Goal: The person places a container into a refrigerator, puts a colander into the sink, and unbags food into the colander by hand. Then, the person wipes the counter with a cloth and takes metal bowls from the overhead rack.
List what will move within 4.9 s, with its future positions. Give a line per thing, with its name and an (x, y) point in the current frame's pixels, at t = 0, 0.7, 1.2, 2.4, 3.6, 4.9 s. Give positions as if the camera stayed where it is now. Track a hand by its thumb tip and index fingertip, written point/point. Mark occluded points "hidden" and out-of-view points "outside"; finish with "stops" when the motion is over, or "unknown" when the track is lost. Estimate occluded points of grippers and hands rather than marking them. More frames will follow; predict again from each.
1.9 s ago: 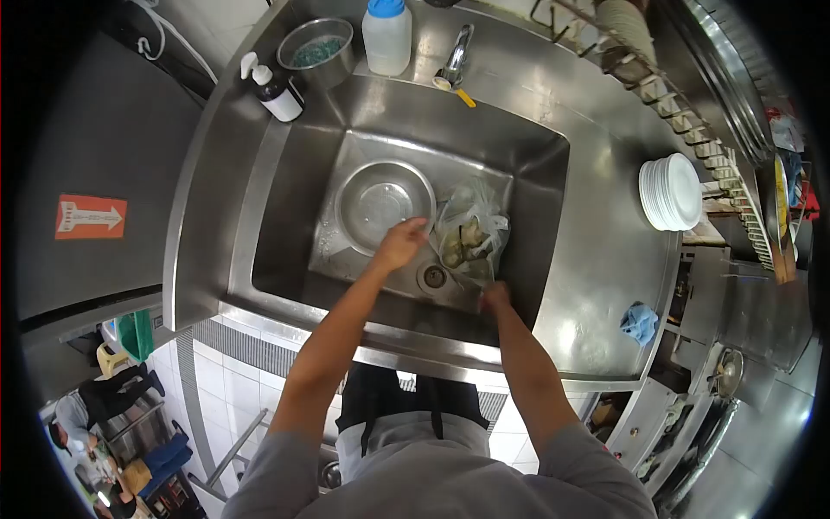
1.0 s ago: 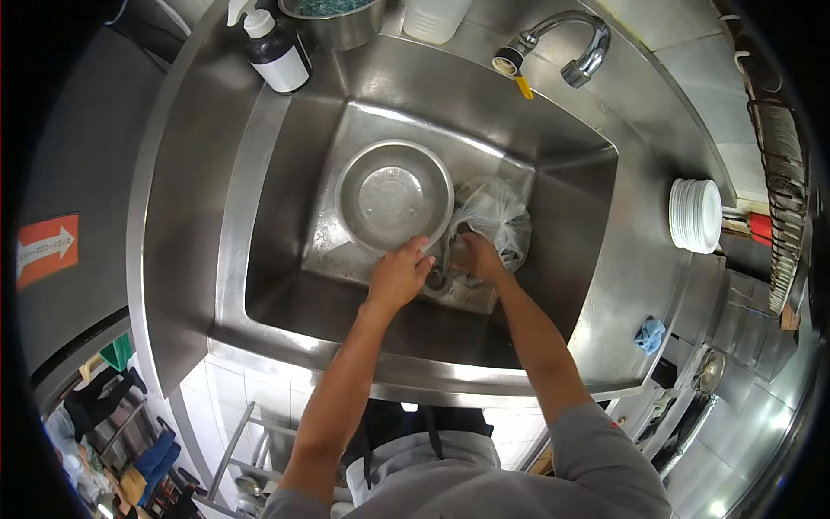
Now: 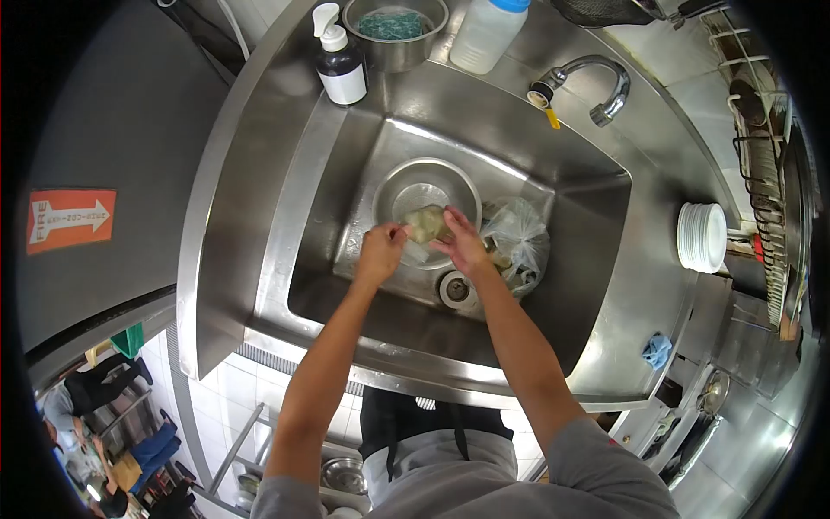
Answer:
small plastic bag of food: (425, 226) (406, 243) (398, 250) (427, 254) (479, 258) hidden
left hand: (408, 229)/(401, 235) (401, 244)/(399, 246) (390, 246)/(390, 245) (412, 245)/(419, 250) (469, 283)/(470, 278) (430, 259)/(435, 252)
right hand: (448, 217)/(445, 207) (398, 244)/(402, 233) (391, 238)/(396, 231) (451, 253)/(438, 252) (491, 271)/(492, 270) (489, 289)/(462, 263)

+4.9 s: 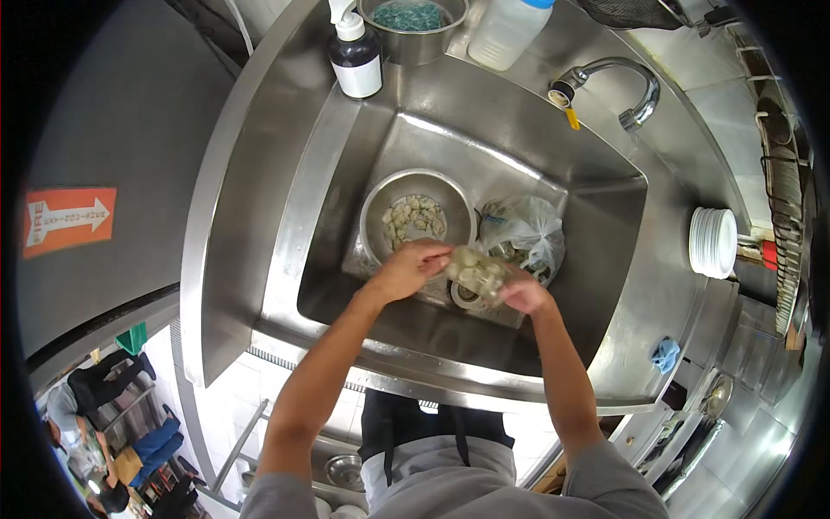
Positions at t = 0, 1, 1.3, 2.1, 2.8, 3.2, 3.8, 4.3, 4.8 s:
small plastic bag of food: (477, 272) (413, 253) (409, 255) (410, 229) (459, 262) (469, 253) (489, 263) hidden hidden
left hand: (447, 261)/(452, 254) (409, 247)/(409, 248) (404, 250)/(402, 251) (411, 244)/(417, 249) (435, 251)/(433, 260) (438, 251)/(434, 257) (458, 289)/(458, 273) (461, 303)/(462, 282) (461, 301)/(462, 284)
right hand: (506, 293)/(478, 265) (411, 244)/(412, 233) (411, 242)/(413, 239) (443, 229)/(433, 223) (498, 256)/(495, 263) (507, 240)/(505, 248) (502, 260)/(504, 256) (485, 258)/(504, 247) (522, 261)/(520, 280)

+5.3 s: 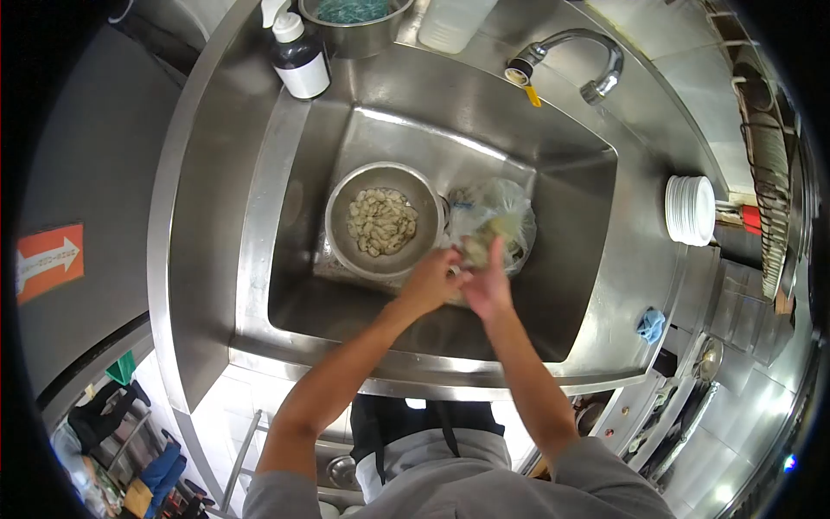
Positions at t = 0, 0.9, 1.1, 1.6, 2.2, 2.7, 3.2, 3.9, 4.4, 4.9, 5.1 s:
small plastic bag of food: (486, 244) (381, 262) (379, 260) (375, 252) (385, 240) (415, 258) (421, 249) (464, 249) hidden hidden hidden
small plastic bag of food: hidden hidden hidden hidden hidden hidden hidden hidden (492, 260) (500, 267) (449, 243)
left hand: (463, 272)/(454, 262) (375, 265)/(368, 267) (376, 263)/(371, 262) (371, 257)/(365, 258) (382, 256)/(384, 261) (388, 238)/(390, 244) (386, 244)/(385, 249) (446, 270)/(442, 255) (452, 297)/(449, 283) (484, 286)/(481, 247) (463, 277)/(442, 234)
right hand: (503, 241)/(467, 239) (381, 267)/(387, 250) (379, 261)/(374, 249) (385, 236)/(376, 230) (406, 223)/(395, 217) (436, 250)/(423, 254) (457, 234)/(457, 250) (479, 245)/(484, 238) (503, 247)/(519, 234) (510, 273)/(516, 240) (453, 264)/(458, 226)

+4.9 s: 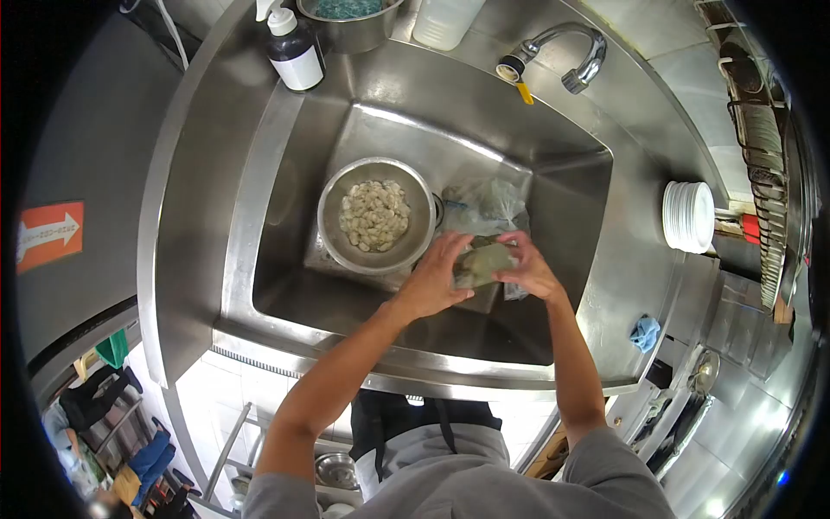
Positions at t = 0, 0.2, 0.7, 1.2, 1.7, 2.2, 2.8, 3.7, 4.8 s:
small plastic bag of food: (486, 263) (434, 237) (405, 243) (387, 253) (376, 243) (363, 244) (370, 234) (415, 250) (458, 249)
left hand: (468, 281)/(466, 242) (447, 271)/(428, 228) (389, 247)/(407, 219) (374, 242)/(371, 241) (368, 239)/(364, 239) (356, 240)/(353, 235) (358, 241)/(360, 239) (382, 233)/(383, 241) (434, 248)/(427, 238)
right hand: (496, 271)/(505, 237) (437, 257)/(445, 221) (400, 260)/(396, 230) (400, 278)/(384, 251) (375, 240)/(370, 220) (360, 232)/(359, 229) (379, 215)/(373, 213) (442, 247)/(437, 251) (473, 238)/(478, 237)

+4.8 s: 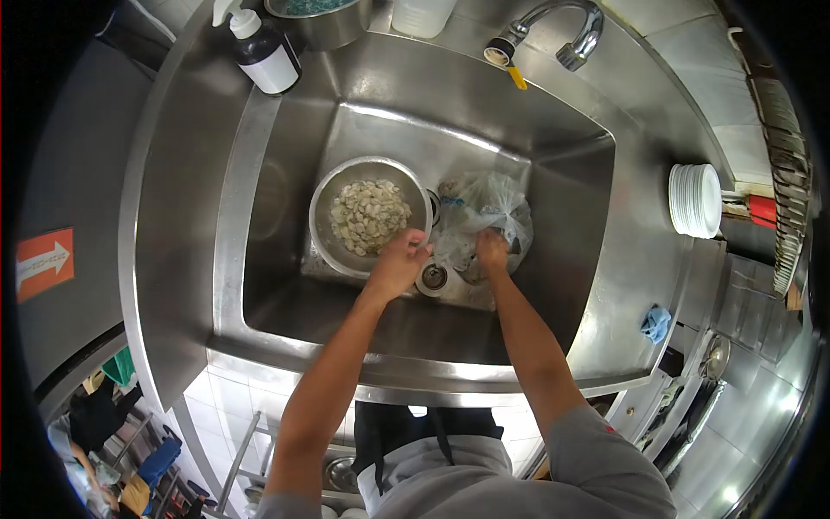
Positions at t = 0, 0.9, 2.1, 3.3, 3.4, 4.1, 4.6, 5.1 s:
small plastic bag of food: hidden hidden (391, 255) (368, 239) (372, 237) (407, 246) (407, 243) (453, 245)
left hand: (431, 248)/(422, 238) (440, 268)/(435, 244) (368, 254)/(363, 247) (353, 238)/(353, 244) (357, 235)/(362, 244) (373, 242)/(375, 250) (373, 243)/(376, 245) (443, 271)/(436, 256)
right hand: (473, 234)/(478, 233) (493, 266)/(485, 242) (411, 276)/(384, 247) (372, 215)/(360, 210) (377, 211)/(366, 205) (443, 244)/(438, 249) (434, 236)/(433, 229) (470, 250)/(470, 242)

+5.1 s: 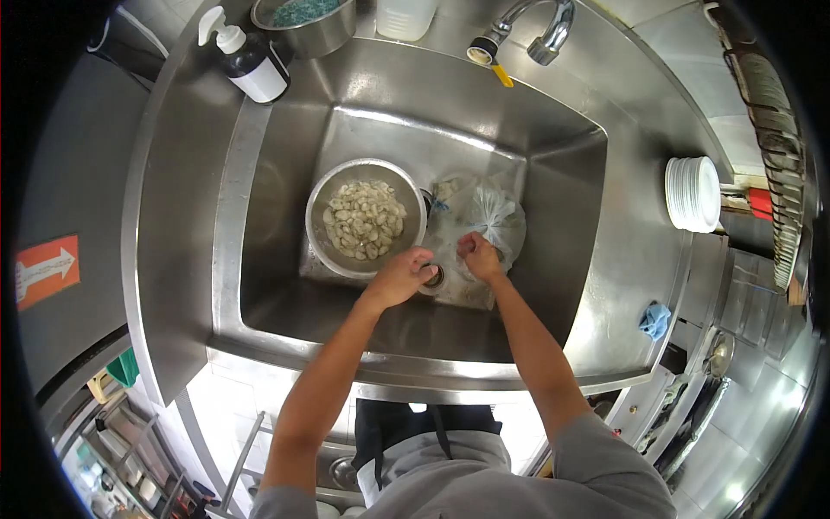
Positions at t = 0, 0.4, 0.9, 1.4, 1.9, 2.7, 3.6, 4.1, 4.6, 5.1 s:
small plastic bag of food: hidden hidden (484, 253) (490, 231) (508, 246) (345, 245) (515, 339) (505, 330) (386, 251) (332, 236)
left hand: (434, 270)/(428, 256) (429, 266)/(421, 253) (423, 267)/(415, 251) (487, 275)/(481, 248) (493, 285)/(474, 277) (340, 255)/(330, 253) (510, 335)/(500, 326) (504, 322)/(497, 316) (378, 244)/(380, 241) (325, 248)/(329, 248)
right hand: (464, 249)/(464, 241) (482, 248)/(482, 238) (481, 263)/(495, 244) (483, 234)/(493, 228) (510, 246)/(492, 247) (360, 222)/(338, 235) (509, 359)/(522, 341) (511, 341)/(517, 333) (394, 283)/(412, 270) (329, 239)/(337, 230)

